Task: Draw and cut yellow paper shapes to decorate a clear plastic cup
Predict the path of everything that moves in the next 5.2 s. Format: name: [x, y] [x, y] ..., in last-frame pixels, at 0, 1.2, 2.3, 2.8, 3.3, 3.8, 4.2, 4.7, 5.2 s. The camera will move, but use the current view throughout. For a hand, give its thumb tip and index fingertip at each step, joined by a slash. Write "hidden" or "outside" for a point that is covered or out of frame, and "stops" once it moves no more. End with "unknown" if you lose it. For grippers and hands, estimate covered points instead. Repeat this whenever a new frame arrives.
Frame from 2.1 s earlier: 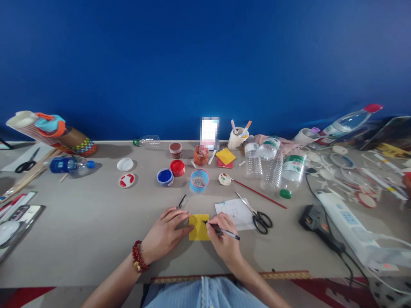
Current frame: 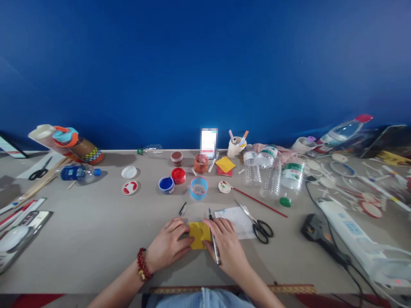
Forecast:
yellow paper square: [200, 235] [207, 225] [205, 228] [203, 226] stops
black gel pen: [214, 238] [233, 233] [216, 198] stops
black-handled scissors: [254, 222] [254, 222] [254, 222] [256, 224] [258, 224] [274, 232] [239, 232] [269, 231] [266, 228]
left hand: [191, 246]/[194, 242] [205, 226]/[207, 220] [203, 227]/[206, 223] [201, 224]/[203, 221] [200, 224]/[203, 217] [199, 226]/[201, 217] stops
right hand: [209, 238]/[202, 222] [218, 230]/[220, 217] [218, 191]/[213, 188] [258, 214]/[259, 218] [266, 234]/[267, 234] [277, 239]/[272, 235] [237, 240]/[242, 242] [275, 240]/[278, 237] [275, 237]/[277, 235]

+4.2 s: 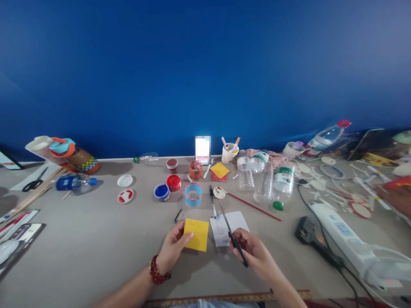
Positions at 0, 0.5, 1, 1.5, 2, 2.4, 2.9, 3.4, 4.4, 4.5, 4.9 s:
black-handled scissors: [232, 237] [263, 236] [261, 232] stops
left hand: [193, 232]/[195, 225] [193, 231]/[195, 223] [193, 231]/[194, 225] [196, 233]/[194, 232] [195, 232]/[192, 228] [190, 233]/[188, 221] [189, 235]/[192, 220] stops
right hand: [230, 245]/[236, 247] [270, 244]/[273, 242] [269, 241]/[271, 239] [220, 237]/[219, 227] [215, 235]/[217, 229] [219, 232]/[217, 227] [239, 154]/[238, 148] [243, 139]/[241, 141] [240, 143]/[238, 140] [242, 145]/[240, 140] [240, 178]/[236, 178]

